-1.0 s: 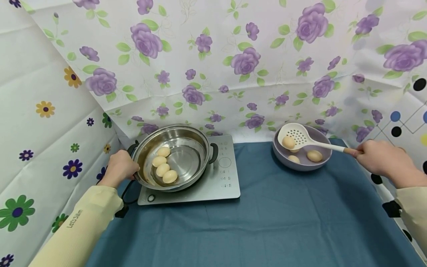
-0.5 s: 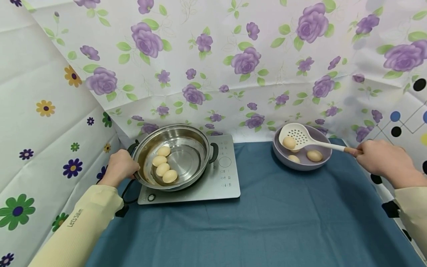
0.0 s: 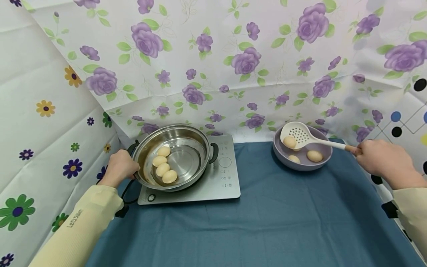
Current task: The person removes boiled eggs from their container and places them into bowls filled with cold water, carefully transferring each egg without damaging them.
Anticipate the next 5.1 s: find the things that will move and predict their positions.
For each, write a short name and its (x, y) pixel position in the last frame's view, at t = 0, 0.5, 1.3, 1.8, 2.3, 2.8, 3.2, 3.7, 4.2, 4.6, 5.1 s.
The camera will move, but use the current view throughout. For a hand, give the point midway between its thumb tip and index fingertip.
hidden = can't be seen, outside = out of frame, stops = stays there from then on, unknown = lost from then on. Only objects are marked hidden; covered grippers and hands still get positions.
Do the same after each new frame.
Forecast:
white slotted spoon: (307, 139) (307, 136) (308, 135) (299, 131) (281, 126) (248, 123) (223, 127) (200, 137) (195, 148) (191, 155) (184, 163)
light brown egg: (290, 142) (284, 152) stops
right hand: (352, 155) (351, 153) (352, 153) (338, 152) (324, 147) (286, 136) (265, 137) (244, 140) (236, 147) (229, 152) (221, 156)

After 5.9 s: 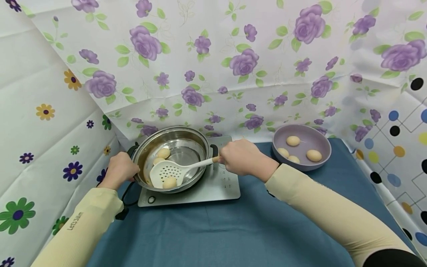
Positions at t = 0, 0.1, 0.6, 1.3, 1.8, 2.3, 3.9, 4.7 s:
white slotted spoon: (179, 170) (180, 170) (184, 168) (191, 154) (194, 151) (197, 151) (251, 133) (282, 126)
light brown egg: (169, 182) (172, 183) (173, 181) (178, 163) (182, 160) (185, 159) (237, 135) (268, 126)
right hand: (220, 162) (220, 162) (224, 162) (230, 153) (233, 153) (235, 153) (290, 148) (320, 148)

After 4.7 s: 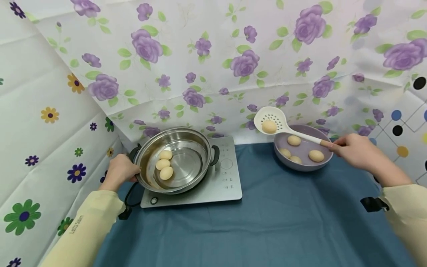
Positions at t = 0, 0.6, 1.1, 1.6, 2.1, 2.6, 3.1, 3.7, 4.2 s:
white slotted spoon: (283, 127) (302, 128) (308, 131) (310, 134) (311, 136) (312, 137) (315, 137) (316, 136) (308, 134)
light brown egg: (269, 127) (287, 126) (293, 130) (294, 134) (294, 138) (296, 140) (297, 150) stops
right hand: (322, 149) (342, 151) (347, 158) (349, 161) (348, 162) (349, 161) (352, 162) (354, 162) (344, 158)

